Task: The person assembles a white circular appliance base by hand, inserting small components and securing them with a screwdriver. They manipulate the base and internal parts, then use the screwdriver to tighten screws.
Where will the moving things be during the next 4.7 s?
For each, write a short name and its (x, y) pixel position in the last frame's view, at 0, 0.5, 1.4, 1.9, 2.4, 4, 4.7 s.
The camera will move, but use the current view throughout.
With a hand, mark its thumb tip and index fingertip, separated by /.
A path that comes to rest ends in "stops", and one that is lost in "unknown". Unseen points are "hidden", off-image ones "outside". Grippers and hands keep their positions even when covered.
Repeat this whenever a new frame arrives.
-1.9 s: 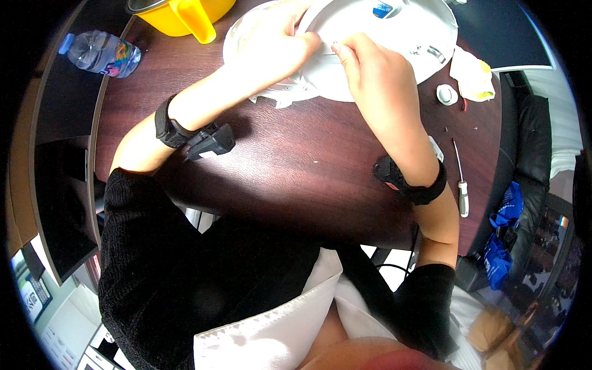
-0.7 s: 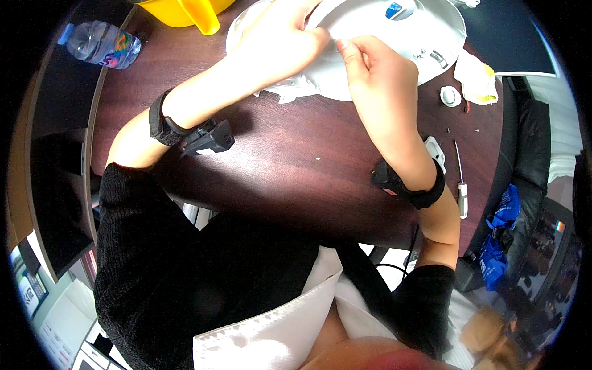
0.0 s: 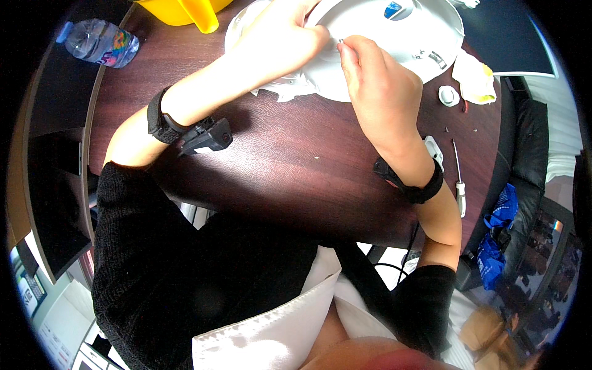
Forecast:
white round appliance base: (387, 39) (386, 36) (412, 51) (429, 54) stops
small metal screw: (340, 41) (341, 41) (360, 46) (376, 50) (373, 50) (369, 47) (366, 48)
left hand: (318, 29)/(339, 1) (317, 28)/outside (329, 32)/(354, 6) (348, 32)/(379, 13) (348, 37)/(387, 11) (348, 33)/(387, 5) (353, 41)/(384, 9)
right hand: (337, 49)/(348, 48) (337, 50)/(350, 55) (359, 49)/(355, 61) (385, 51)/(360, 55) (382, 53)/(353, 56) (368, 48)/(351, 60) (362, 52)/(343, 57)

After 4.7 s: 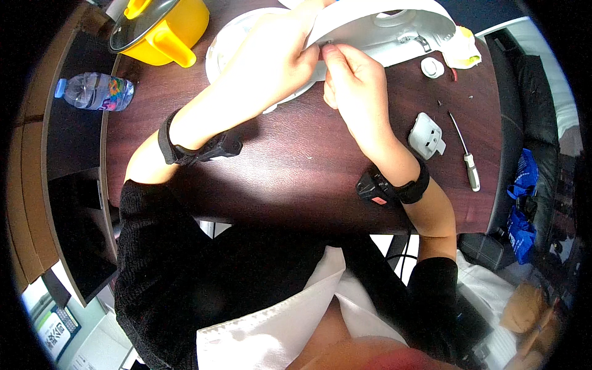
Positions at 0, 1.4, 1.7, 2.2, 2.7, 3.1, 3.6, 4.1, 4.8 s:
left hand: (308, 42)/(326, 2) (295, 36)/outside (297, 36)/outside (295, 37)/outside (299, 36)/(312, 0) (300, 35)/(314, 4) (301, 35)/(311, 9) (300, 36)/(311, 8) (301, 37)/(317, 2)
right hand: (324, 49)/(310, 59) (356, 84)/(363, 83) (354, 81)/(362, 81) (321, 50)/(333, 42) (319, 50)/(334, 45) (319, 45)/(338, 49) (326, 49)/(336, 51) (326, 51)/(337, 52) (330, 48)/(341, 53)

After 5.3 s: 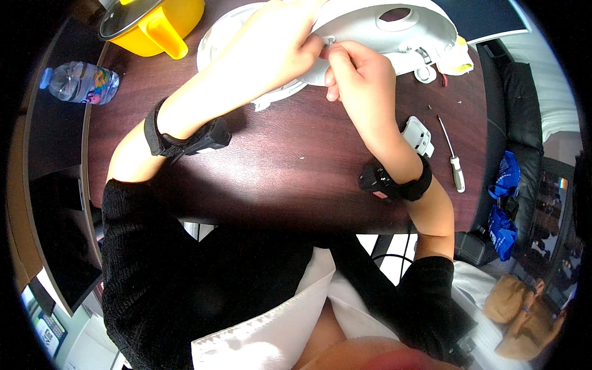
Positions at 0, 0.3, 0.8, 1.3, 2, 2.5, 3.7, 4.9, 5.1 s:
left hand: (307, 35)/outside (305, 36)/outside (305, 36)/outside (305, 34)/outside (303, 36)/(316, 3) (309, 38)/(320, 7) (306, 40)/(318, 12) (305, 38)/(308, 22) (304, 39)/(305, 25)
right hand: (325, 49)/(325, 67) (328, 44)/(322, 64) (324, 47)/(336, 56) (324, 43)/(341, 57) (323, 46)/(333, 54) (325, 43)/(332, 64) (323, 49)/(333, 58) (329, 51)/(341, 49) (327, 51)/(338, 49)

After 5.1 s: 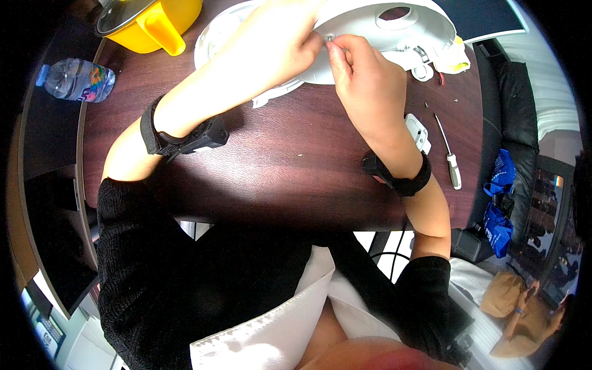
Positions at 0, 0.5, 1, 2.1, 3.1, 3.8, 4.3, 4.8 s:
left hand: (304, 36)/(305, 22) (303, 32)/(309, 13) (303, 34)/(297, 26) (306, 34)/(303, 24) (304, 36)/(314, 14) (306, 36)/(309, 22) (305, 37)/(312, 14) (309, 41)/(310, 27)
right hand: (326, 48)/(337, 47) (332, 37)/(318, 48) (330, 41)/(337, 42) (328, 47)/(340, 45) (335, 42)/(318, 49) (337, 42)/(321, 50) (338, 40)/(314, 49) (339, 35)/(316, 53)

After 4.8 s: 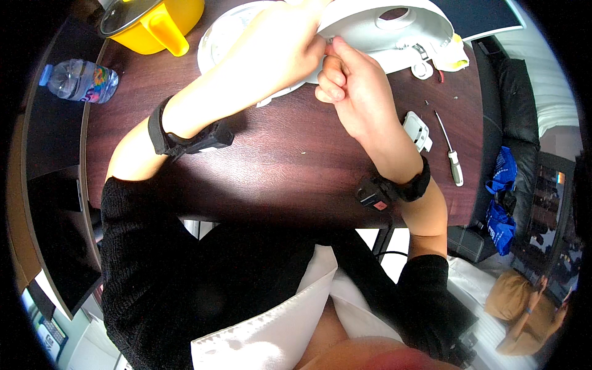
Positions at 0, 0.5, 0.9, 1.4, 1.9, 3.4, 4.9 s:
white round appliance base: (378, 36) (378, 36) (375, 34) (375, 35) (377, 38) (374, 37) (347, 44)
left hand: (310, 40)/(310, 26) (309, 36)/(307, 24) (306, 38)/(305, 34) (306, 37)/(304, 26) (305, 39)/(304, 28) (304, 41)/(312, 2) (311, 35)/(307, 4)
right hand: (339, 34)/(317, 52) (331, 36)/(318, 64) (337, 33)/(316, 56) (324, 41)/(329, 56) (334, 40)/(317, 63) (323, 44)/(334, 55) (428, 102)/(432, 100)

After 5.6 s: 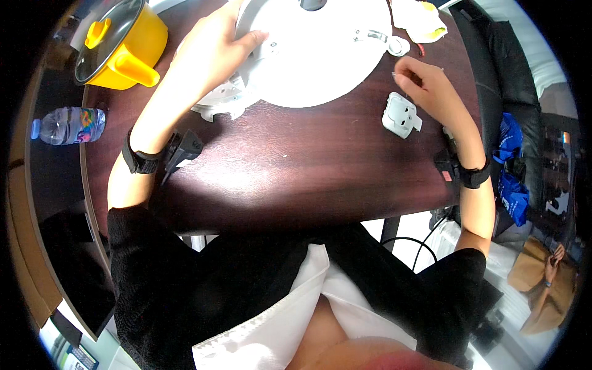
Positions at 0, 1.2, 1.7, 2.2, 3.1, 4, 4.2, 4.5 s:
white round appliance base: (313, 44) (317, 45) (317, 45) (318, 46) (319, 45) (323, 44) (327, 34) (329, 23)
small metal screw: (393, 74) (277, 59) (279, 59) (275, 58) (275, 62) (280, 59) (283, 52) (280, 42)
left hand: (262, 31)/(267, 1) (259, 33)/(268, 5) (261, 33)/(265, 7) (265, 33)/(264, 9) (262, 34)/(261, 12) (265, 35)/(261, 13) (268, 29)/outside (266, 25)/outside
right hand: (397, 76)/(404, 78) (280, 63)/(288, 63) (281, 61)/(289, 63) (283, 62)/(281, 54) (280, 65)/(285, 56) (283, 67)/(292, 63) (283, 60)/(293, 61) (276, 53)/(293, 62)

